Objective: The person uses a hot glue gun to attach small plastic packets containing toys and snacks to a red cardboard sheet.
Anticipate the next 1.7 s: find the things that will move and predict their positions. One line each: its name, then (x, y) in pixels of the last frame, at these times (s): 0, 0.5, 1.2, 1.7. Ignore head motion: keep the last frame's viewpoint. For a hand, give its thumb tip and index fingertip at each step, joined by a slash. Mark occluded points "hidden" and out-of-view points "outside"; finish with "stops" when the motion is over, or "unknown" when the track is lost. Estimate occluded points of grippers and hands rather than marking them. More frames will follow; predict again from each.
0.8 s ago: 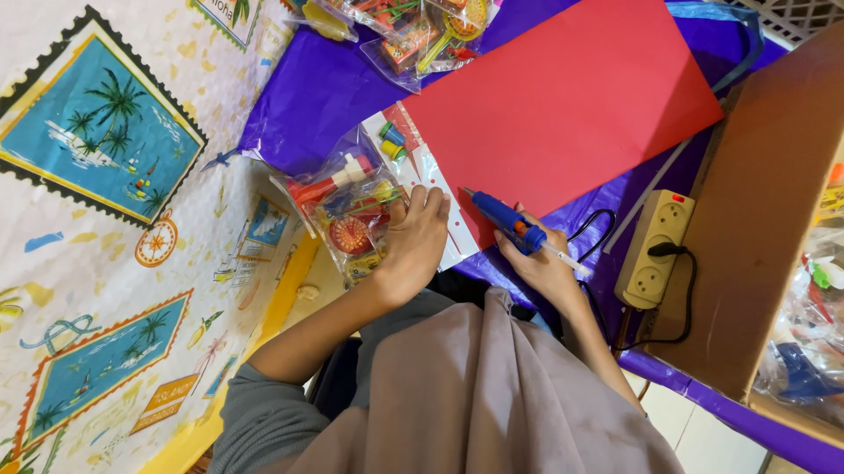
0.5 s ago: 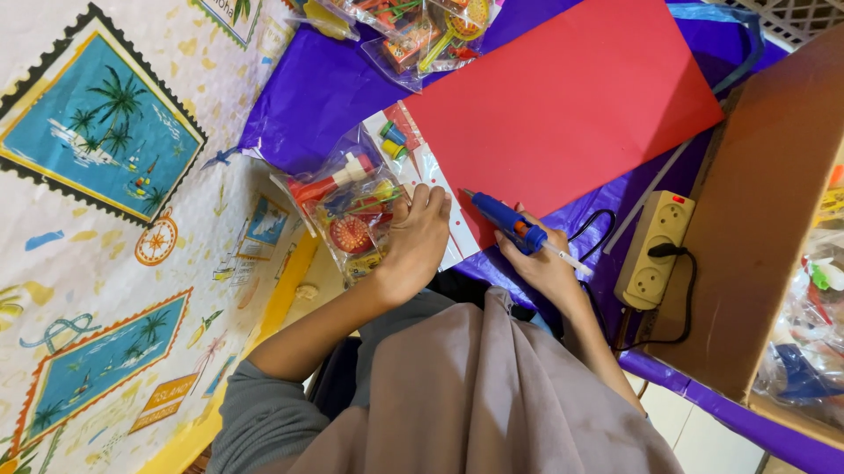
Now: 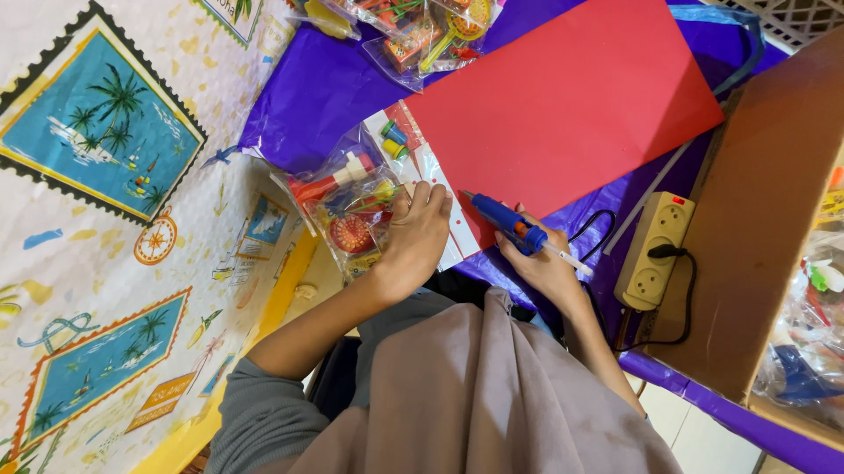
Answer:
left hand: (433, 218)/(446, 201) (433, 220)/(446, 200) (443, 223)/(447, 197) (457, 269)/(454, 216)

